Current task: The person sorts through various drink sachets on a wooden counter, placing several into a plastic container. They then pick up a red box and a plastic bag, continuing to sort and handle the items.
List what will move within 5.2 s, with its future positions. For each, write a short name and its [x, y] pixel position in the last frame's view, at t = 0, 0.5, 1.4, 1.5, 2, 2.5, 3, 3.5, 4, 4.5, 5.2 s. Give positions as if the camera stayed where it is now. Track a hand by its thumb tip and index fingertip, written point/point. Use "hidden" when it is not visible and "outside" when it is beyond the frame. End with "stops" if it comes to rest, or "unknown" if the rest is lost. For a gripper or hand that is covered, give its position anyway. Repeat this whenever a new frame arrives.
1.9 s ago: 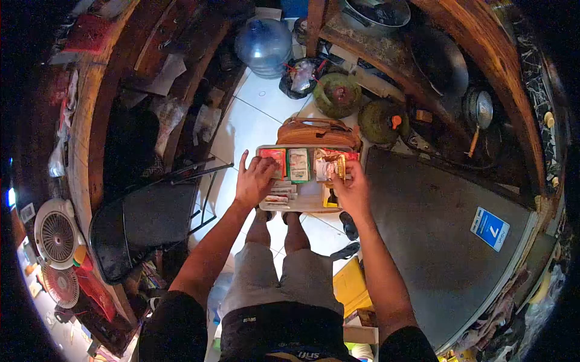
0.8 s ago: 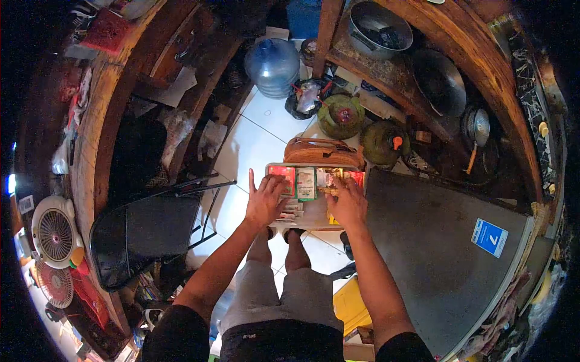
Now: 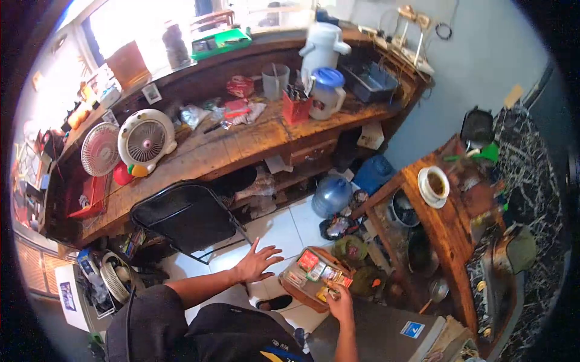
red Teh Celup tea box: [240, 87] [240, 87] [240, 87] [240, 87] [240, 87] [240, 87] [240, 87] [238, 85] [236, 87] [217, 121] [205, 156]
red plastic pouch with green stripe: [237, 110] [237, 110] [237, 110] [237, 110] [237, 110] [238, 104] [242, 121] stops
left hand: [273, 274]/[283, 259] [215, 224]/[217, 207] [198, 133]/[195, 134] [194, 128]/[190, 131] [195, 120]/[187, 127] [200, 117]/[189, 119] [197, 128]/[185, 131] [197, 126]/[183, 126] [199, 121]/[183, 118] [206, 111]/[197, 118] [197, 141]/[195, 132]
right hand: [326, 293]/[333, 285] [253, 232]/[261, 221] [234, 138]/[238, 128] [239, 127]/[241, 117] [243, 117]/[242, 111] [242, 95]/[243, 94] [239, 93]/[241, 91] [236, 89]/[241, 72] [236, 90]/[243, 74] [213, 124]/[217, 99] [209, 154]/[219, 144]

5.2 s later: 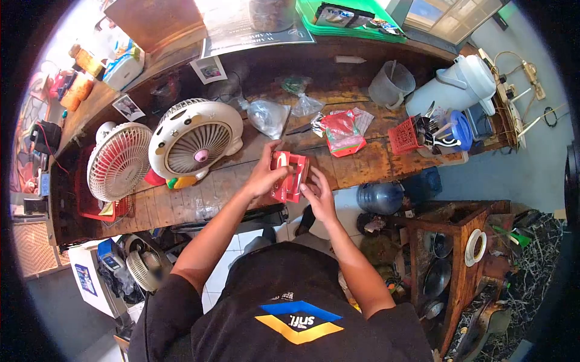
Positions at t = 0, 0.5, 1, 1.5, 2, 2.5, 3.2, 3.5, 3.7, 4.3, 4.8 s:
red Teh Celup tea box: [289, 176] [298, 168] [302, 163] [324, 171] [340, 240] [345, 310] [370, 311] [361, 307] [359, 308] [358, 303] [356, 301]
clear plastic bag of white powder: [268, 118] [268, 118] [268, 118] [269, 115] [324, 192] [341, 270] [344, 279] [339, 277] [338, 278] [343, 277] [347, 277]
left hand: [290, 169]/[280, 143] [305, 164]/[292, 141] [301, 151]/[284, 139] [277, 118]/[253, 119] [319, 203]/[314, 176] [333, 279]/[342, 260] [344, 285]/[344, 272] [339, 285]/[338, 273] [338, 285]/[338, 273] unknown
right hand: [302, 186]/[313, 167] [308, 177]/[314, 155] [310, 172]/[316, 146] [345, 175]/[340, 159] [356, 254]/[356, 237] [349, 316]/[353, 310] [371, 316]/[381, 315] [358, 313]/[368, 315] [353, 312]/[364, 317] [350, 303]/[364, 308] [348, 301]/[363, 306]

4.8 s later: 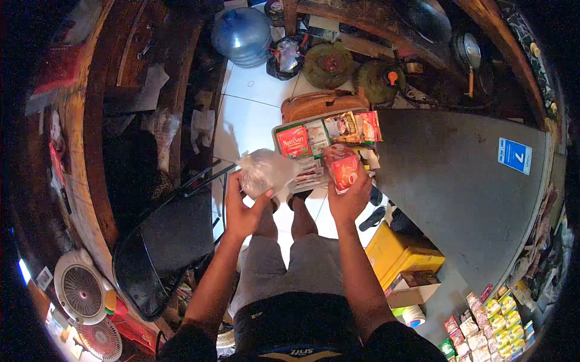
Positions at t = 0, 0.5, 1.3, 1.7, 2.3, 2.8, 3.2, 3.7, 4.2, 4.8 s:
clear plastic bag of white powder: [267, 174] [330, 139] [332, 132] [327, 131] [327, 131] [327, 131] [327, 131] [327, 131] [327, 131] hidden
left hand: [270, 190]/[249, 172] [308, 142]/[325, 120] [313, 137]/[327, 119] [303, 155]/[300, 142] [292, 154]/[294, 140] [293, 165]/[298, 141] [255, 247]/[245, 226] [127, 300]/[111, 294] [97, 288]/[87, 283] [66, 206]/[62, 204]
right hand: [335, 181]/[362, 164] [332, 182]/[364, 165] [334, 185]/[365, 168] [337, 189]/[364, 168] [338, 188]/[363, 168] [332, 193]/[363, 170] [329, 219]/[356, 187] [146, 280]/[119, 258] [86, 258]/[75, 229] [58, 159]/[63, 141]

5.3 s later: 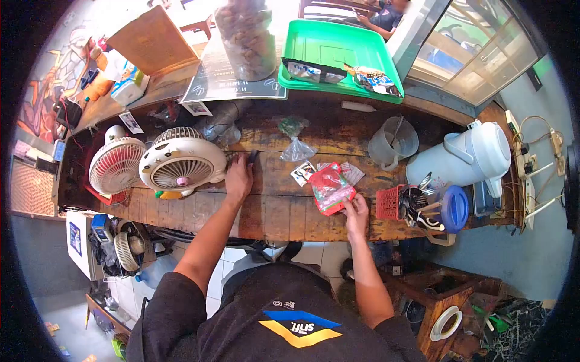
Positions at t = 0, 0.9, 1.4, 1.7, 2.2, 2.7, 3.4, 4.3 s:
red plastic pouch with green stripe: [332, 188] [342, 203] [251, 204] [218, 215] [210, 226] [277, 233] [331, 228] [336, 223]
small black knife: [251, 158] [272, 156] [176, 214] [136, 212] [131, 197] stops
small white printed sachet: [304, 173] [304, 173] [304, 173] [304, 173] [304, 173] [304, 173] [304, 178] [337, 214]
left hand: [249, 163]/[244, 157] [266, 164]/[263, 159] [173, 222]/[169, 218] [134, 216]/[131, 217] [130, 200]/[125, 199] [240, 207]/[233, 190] [297, 186]/[300, 176] [322, 226]/[329, 217]
right hand: [345, 197]/[347, 195] [351, 201]/[353, 198] [260, 196]/[261, 191] [220, 207]/[222, 202] [216, 221]/[219, 216] [297, 226]/[294, 224] [341, 212]/[336, 208] [338, 211]/[345, 209]

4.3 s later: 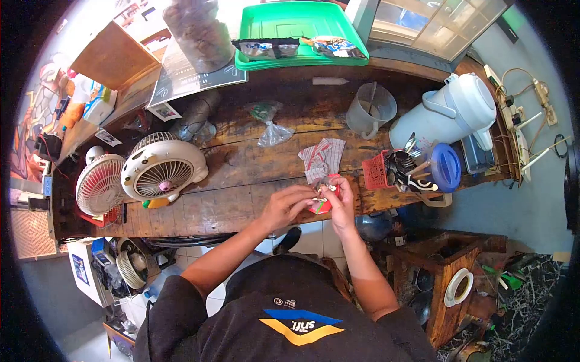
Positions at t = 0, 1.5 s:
red plastic pouch with green stripe: [324, 199] [333, 356]
small white printed sachet: [324, 190] [332, 348]
small knotted clear bag with green contents: [270, 124] [258, 279]
left hand: [309, 205]/[315, 195] [259, 288]/[259, 279]
right hand: [323, 186]/[331, 184] [335, 353]/[338, 353]

